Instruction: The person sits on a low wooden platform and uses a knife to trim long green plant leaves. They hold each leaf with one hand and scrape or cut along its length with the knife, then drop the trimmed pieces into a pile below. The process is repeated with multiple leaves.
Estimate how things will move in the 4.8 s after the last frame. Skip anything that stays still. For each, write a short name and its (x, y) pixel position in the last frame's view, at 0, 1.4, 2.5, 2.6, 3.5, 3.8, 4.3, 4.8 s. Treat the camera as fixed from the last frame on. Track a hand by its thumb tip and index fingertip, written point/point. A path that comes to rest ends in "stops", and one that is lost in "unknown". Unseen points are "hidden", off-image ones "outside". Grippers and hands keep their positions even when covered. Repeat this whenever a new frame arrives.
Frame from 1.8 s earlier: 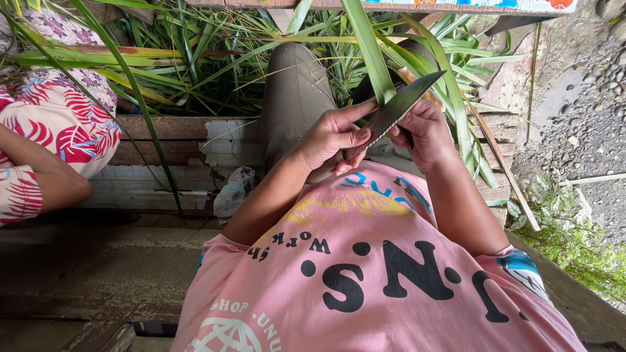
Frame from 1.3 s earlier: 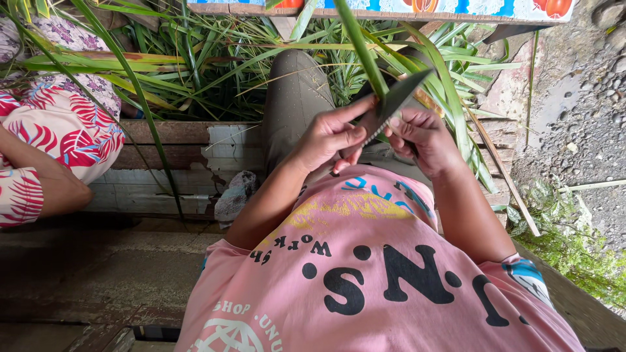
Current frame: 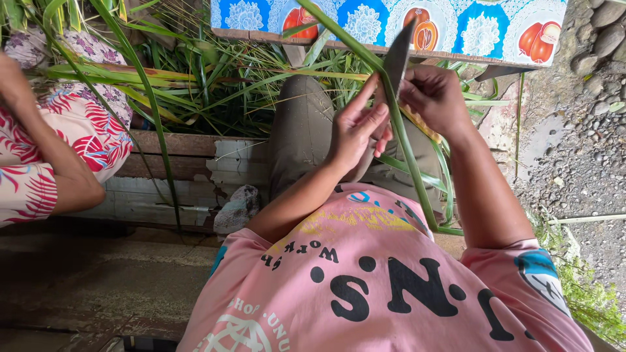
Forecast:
steel knife with wooden handle: (389, 80) (337, 67) (343, 64) (374, 87) (297, 59) (364, 93) (394, 125) (391, 127)
long green palm leaf: (379, 68) (347, 62) (406, 19) (370, 42) (327, 63) (351, 71) (373, 78) (373, 91)
left hand: (384, 111)/(375, 73) (342, 89)/(324, 49) (335, 86)/(318, 39) (363, 106)/(355, 57) (297, 72)/(288, 44) (363, 108)/(364, 81) (384, 142)/(388, 102) (380, 141)/(387, 106)
right hand: (397, 81)/(399, 96) (385, 78)/(390, 87) (418, 39)/(413, 43) (396, 66)/(386, 65) (417, 115)/(423, 120) (408, 113)/(404, 130) (406, 112)/(407, 118) (411, 121)/(414, 129)

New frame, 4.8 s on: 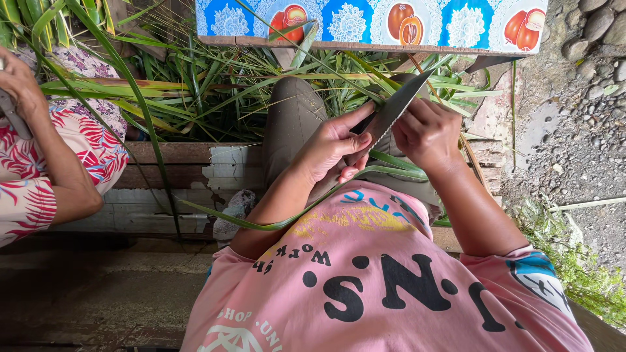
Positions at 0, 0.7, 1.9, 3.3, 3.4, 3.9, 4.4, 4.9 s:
steel knife with wooden handle: (379, 123) (379, 116) (347, 77) (317, 59) (325, 61) (344, 66) (343, 63) (318, 60)
long green palm leaf: (360, 88) (364, 89) (355, 82) (340, 60) (345, 63) (347, 69) (343, 69) (335, 65)
left hand: (370, 138)/(375, 103) (375, 128)/(378, 93) (344, 101)/(341, 67) (322, 82)/(308, 47) (330, 87)/(315, 51) (344, 92)/(331, 54) (346, 95)/(333, 53) (326, 89)/(306, 46)
right hand: (400, 116)/(403, 124) (391, 109)/(386, 119) (398, 115)/(394, 111) (395, 99)/(393, 104) (390, 94)/(387, 101) (370, 77)/(369, 77) (363, 76)/(359, 76) (375, 89)/(374, 93)

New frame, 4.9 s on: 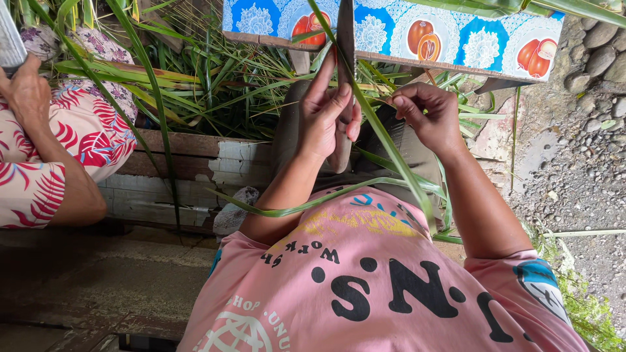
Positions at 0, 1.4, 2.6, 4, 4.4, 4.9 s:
steel knife with wooden handle: (345, 64) (317, 60) (268, 59) (387, 91) (394, 107) (387, 106)
long green palm leaf: (360, 70) (369, 66) (375, 73) (346, 65) (375, 64) (375, 67)
left hand: (350, 91)/(335, 49) (325, 78)/(300, 45) (276, 75)/(258, 35) (385, 112)/(390, 114) (389, 128)/(393, 91) (377, 125)/(383, 89)
right hand: (395, 98)/(393, 102) (418, 68)/(410, 76) (443, 89)/(437, 93) (396, 125)/(398, 102) (404, 111)/(400, 121) (399, 123)/(393, 132)

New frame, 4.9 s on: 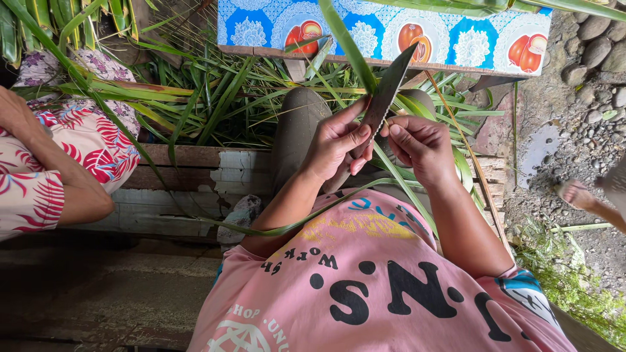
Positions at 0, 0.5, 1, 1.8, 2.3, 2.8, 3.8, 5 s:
steel knife with wooden handle: (378, 110) (360, 93) (347, 83) (363, 90) (365, 97) (390, 120) (345, 81) (379, 112)
long green palm leaf: (364, 72) (357, 102) (369, 114) (381, 115) (395, 116) (374, 87) (366, 112) (377, 119)
left hand: (369, 128)/(372, 93) (355, 115)/(358, 86) (342, 106)/(345, 80) (352, 107)/(348, 71) (357, 110)/(353, 77) (382, 138)/(386, 100) (340, 103)/(347, 87) (366, 122)/(370, 114)
right hand: (391, 126)/(386, 134) (388, 153)/(383, 157) (386, 143)/(386, 155) (392, 135)/(386, 148) (422, 127)/(413, 139) (401, 126)/(400, 134) (392, 143)/(391, 143) (402, 115)/(397, 116)

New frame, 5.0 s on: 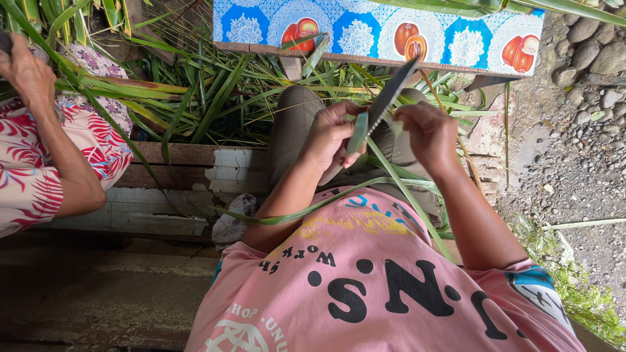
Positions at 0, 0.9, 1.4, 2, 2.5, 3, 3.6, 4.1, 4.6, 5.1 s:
steel knife with wooden handle: (378, 110) (372, 121) (367, 120) (381, 114) (387, 115) (385, 115) (358, 99) (351, 93) (393, 124) (302, 71)
long green palm leaf: (376, 117) (432, 115) (431, 115) (386, 139) (370, 115) (380, 138) (392, 123) (403, 118) (399, 117) (367, 129)
left hand: (365, 119)/(368, 112) (355, 131)/(370, 105) (351, 128)/(367, 104) (367, 124)/(379, 99) (367, 126)/(360, 77) (376, 126)/(379, 102) (356, 104)/(358, 106) (350, 96)/(352, 82) (383, 134)/(390, 107) (304, 73)/(301, 50)
right hand: (400, 113)/(395, 115) (431, 97)/(423, 102) (426, 96)/(418, 102) (397, 124)/(391, 125) (411, 109)/(409, 108) (399, 128)/(395, 129) (425, 143)/(418, 146) (456, 144)/(443, 144) (403, 127)/(401, 133) (398, 160)/(392, 164)

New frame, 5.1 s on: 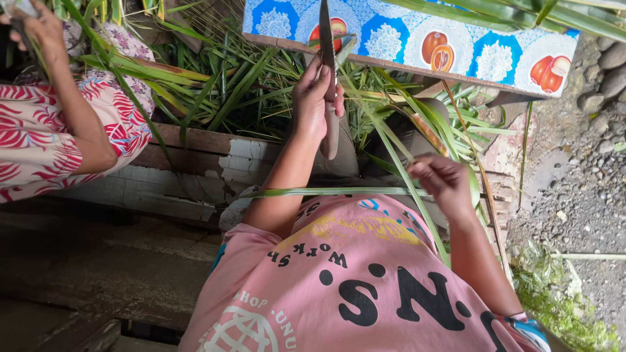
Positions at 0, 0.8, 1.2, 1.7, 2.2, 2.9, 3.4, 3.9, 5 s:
steel knife with wooden handle: (329, 68) (333, 90) (303, 147) (302, 111) (325, 111) (258, 118) (253, 129) (312, 122) (358, 127)
long green palm leaf: (386, 132) (365, 139) (395, 107) (376, 99) (338, 141) (306, 98) (301, 76) hidden hidden
left hand: (330, 70)/(329, 48) (327, 96)/(330, 81) (312, 147)/(314, 145) (302, 126)/(294, 103) (324, 120)/(325, 108) (260, 126)/(251, 115) (253, 137)/(246, 125) (311, 130)/(307, 116) (350, 141)/(352, 124)
right hand: (414, 166)/(408, 169) (392, 150)/(392, 147) (423, 115)/(420, 117) (404, 106)/(399, 108) (353, 150)/(346, 149) (322, 111)/(316, 110) (310, 81)/(311, 78) (403, 187)/(416, 156) (453, 29)/(460, 7)

